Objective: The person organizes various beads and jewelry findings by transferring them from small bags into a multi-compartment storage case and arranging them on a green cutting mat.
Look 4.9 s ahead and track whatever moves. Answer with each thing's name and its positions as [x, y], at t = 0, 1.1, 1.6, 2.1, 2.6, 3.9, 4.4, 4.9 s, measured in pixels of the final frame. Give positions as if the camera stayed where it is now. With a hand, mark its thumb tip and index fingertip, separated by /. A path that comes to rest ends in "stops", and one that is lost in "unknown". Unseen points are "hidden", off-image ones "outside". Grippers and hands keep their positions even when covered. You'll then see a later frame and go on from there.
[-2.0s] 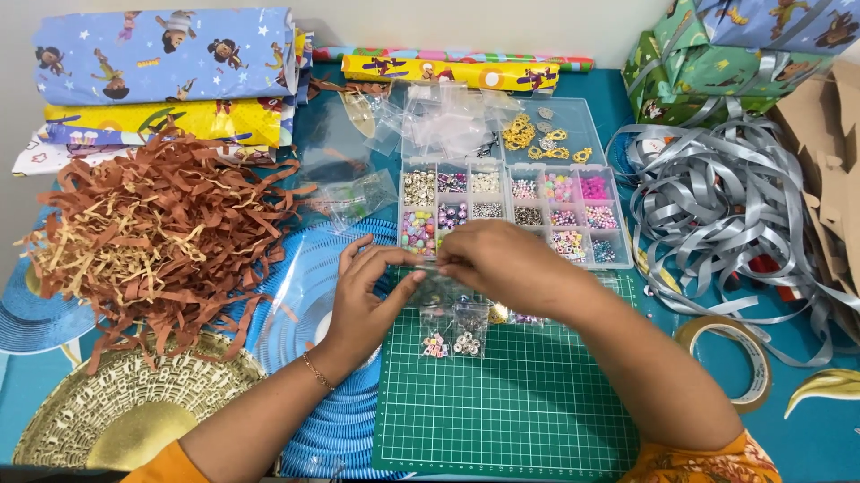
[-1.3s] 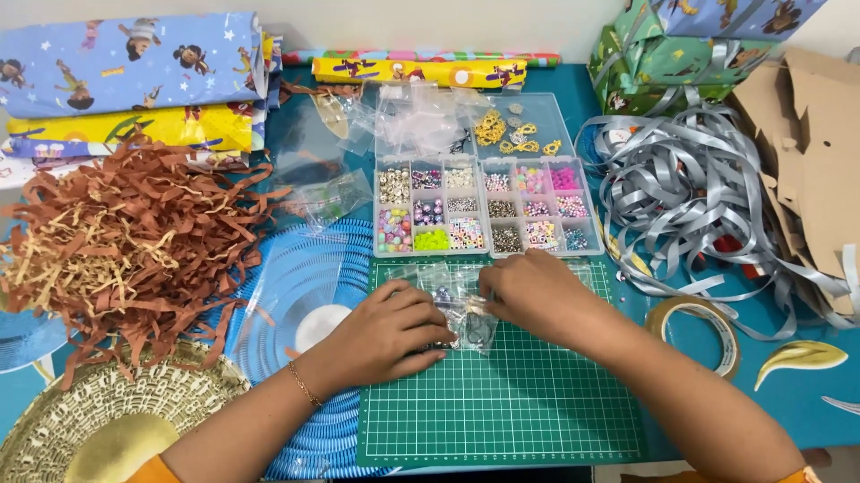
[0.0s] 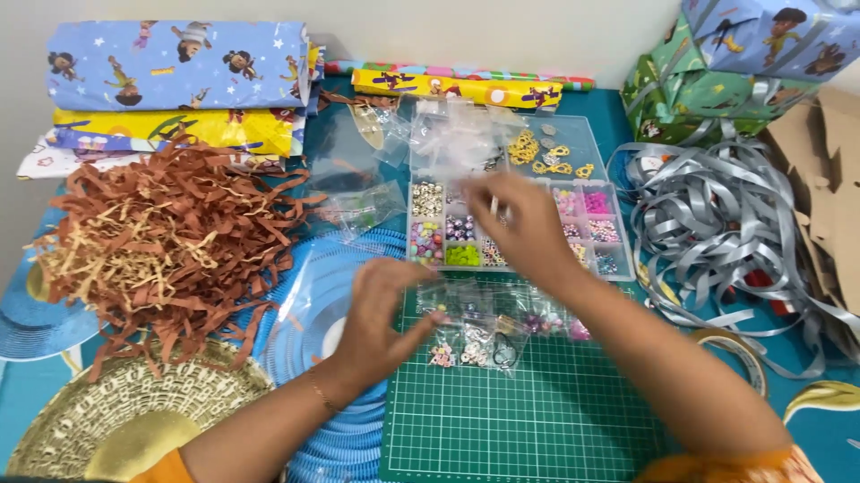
small clear zip bag for white beads: [464, 196] [472, 322] [469, 338] [470, 340] [479, 343] [473, 343] [469, 347] [467, 341]
left hand: [444, 316]/[437, 277] [473, 351]/[464, 335] [477, 357]/[468, 336] [474, 362]/[453, 355] [473, 361]/[470, 350] [484, 352]/[473, 330] [472, 360]/[477, 332] [477, 349]/[474, 321]
right hand: [465, 200]/[452, 185] [491, 338]/[488, 328] [476, 359]/[479, 343] [471, 365]/[472, 350] [475, 357]/[492, 364] [488, 343]/[494, 349] [479, 363]/[471, 348] [483, 352]/[465, 338]

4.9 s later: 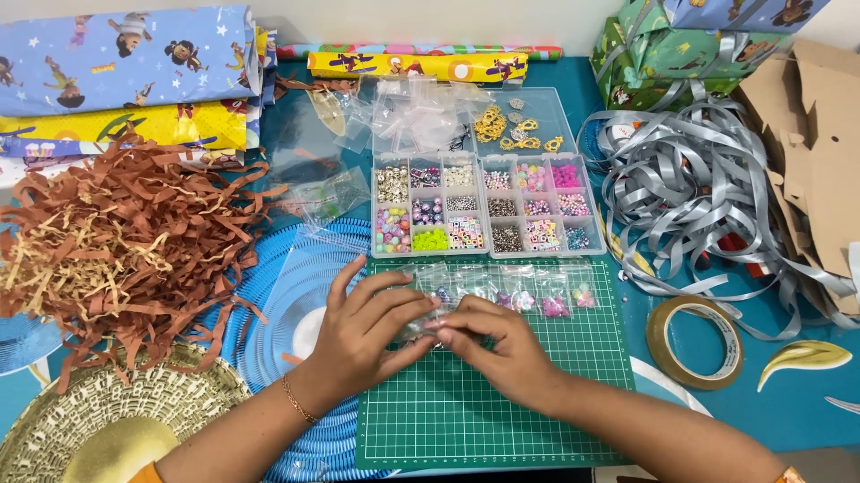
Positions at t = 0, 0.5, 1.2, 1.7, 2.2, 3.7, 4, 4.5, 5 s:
small clear zip bag for white beads: [427, 326] [432, 328] [430, 326] [437, 325] [434, 327] [432, 322] [432, 322] [411, 303] [390, 284]
left hand: [438, 334]/[432, 306] [436, 344]/[440, 317] [435, 340]/[435, 312] [429, 335]/[438, 318] [439, 345]/[446, 314] [438, 339]/[439, 302] [438, 335]/[438, 303] [428, 323]/[421, 286] [408, 299]/[401, 265]
right hand: [445, 336]/[427, 323] [433, 349]/[427, 335] [427, 349]/[429, 328] [434, 351]/[435, 329] [443, 343]/[445, 331] [437, 338]/[438, 324] [436, 336]/[437, 326] [539, 225]/[526, 193] [472, 163]/[473, 164]

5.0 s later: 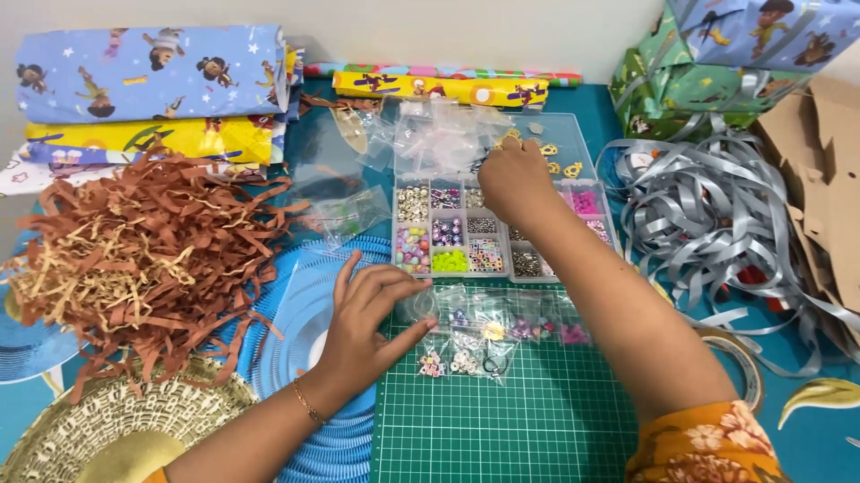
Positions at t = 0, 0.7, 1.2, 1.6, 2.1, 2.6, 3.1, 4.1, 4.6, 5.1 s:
left hand: [434, 321]/[429, 286] [431, 305]/[419, 269] [427, 304]/[417, 270] [433, 309]/[426, 274] [431, 312]/[425, 274] [434, 307]/[422, 269] [434, 307]/[424, 270] [426, 303]/[415, 273] [423, 304]/[410, 270] [431, 309]/[419, 271]
right hand: [493, 185]/[494, 185] [456, 256]/[447, 249] [481, 210]/[472, 201] [482, 199]/[486, 197] [468, 244]/[458, 235] [477, 210]/[461, 196] [476, 195]/[482, 193] [420, 254]/[421, 261] [416, 283]/[418, 285] [476, 201]/[489, 201]

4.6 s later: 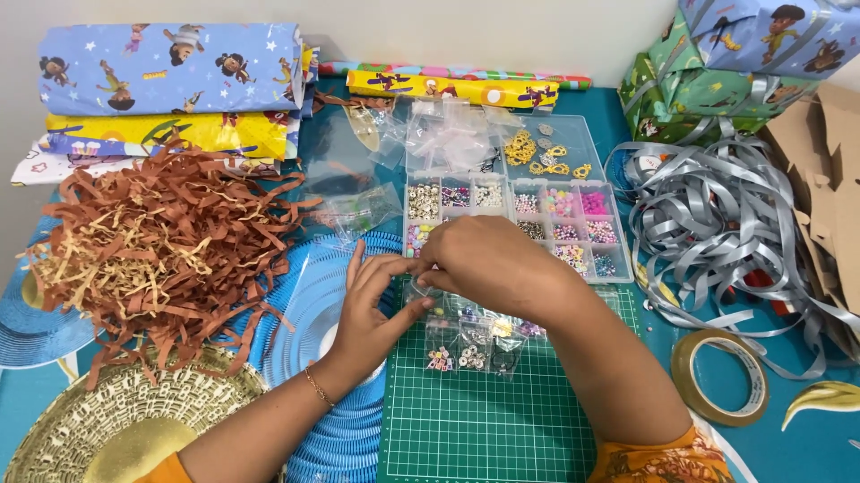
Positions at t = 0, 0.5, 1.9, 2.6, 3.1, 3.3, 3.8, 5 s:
right hand: [428, 277]/[429, 280] [484, 200]/[497, 200] [414, 264]/[414, 270] [493, 184]/[490, 187] [494, 199]/[504, 194] [494, 196]/[502, 193] [482, 198]/[481, 197] [490, 185]/[490, 192]

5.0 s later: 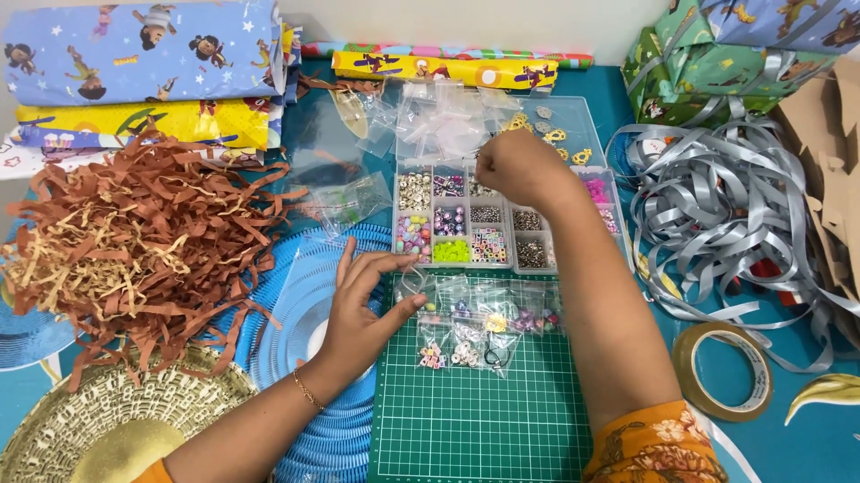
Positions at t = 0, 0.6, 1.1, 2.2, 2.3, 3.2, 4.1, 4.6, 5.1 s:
right hand: [486, 175]/[486, 182] [414, 268]/[420, 273] [495, 184]/[485, 187] [479, 184]/[486, 176] [479, 183]/[486, 177] [486, 182]/[488, 191] [493, 186]/[489, 185] [487, 188]/[479, 198] [484, 193]/[480, 203]

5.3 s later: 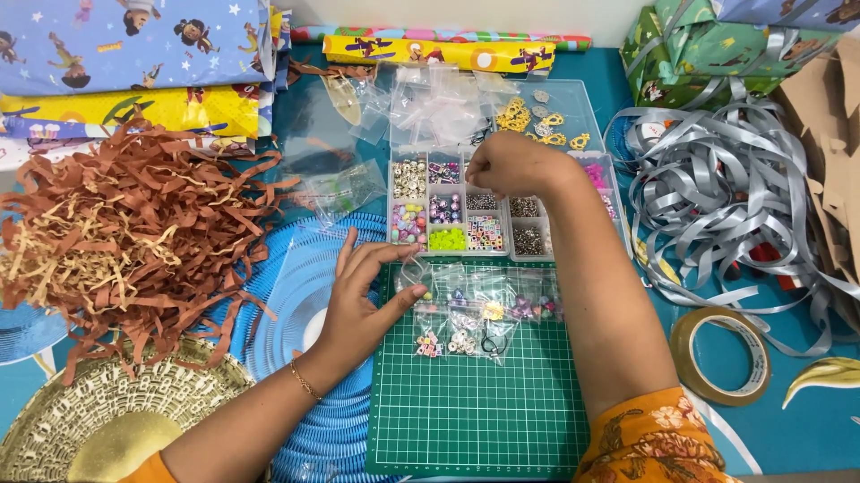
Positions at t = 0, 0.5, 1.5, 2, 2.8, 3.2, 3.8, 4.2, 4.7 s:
small clear zip bag for white beads: [410, 272] [411, 272] [409, 272] [393, 271] [382, 265] [360, 260] [371, 275] [389, 263] [393, 266]
left hand: [425, 287]/[415, 249] [425, 288]/[417, 248] [425, 286]/[416, 249] [408, 273]/[400, 256] [390, 271]/[392, 239] [333, 250]/[361, 222] [344, 264]/[387, 245] [377, 257]/[378, 247] [381, 257]/[384, 254]
right hand: [480, 180]/[472, 184] [481, 182]/[473, 179] [480, 174]/[474, 172] [384, 258]/[379, 256] [414, 187]/[387, 198] [471, 174]/[469, 183] [380, 253]/[377, 245] [397, 248]/[397, 248] [400, 256]/[400, 257]

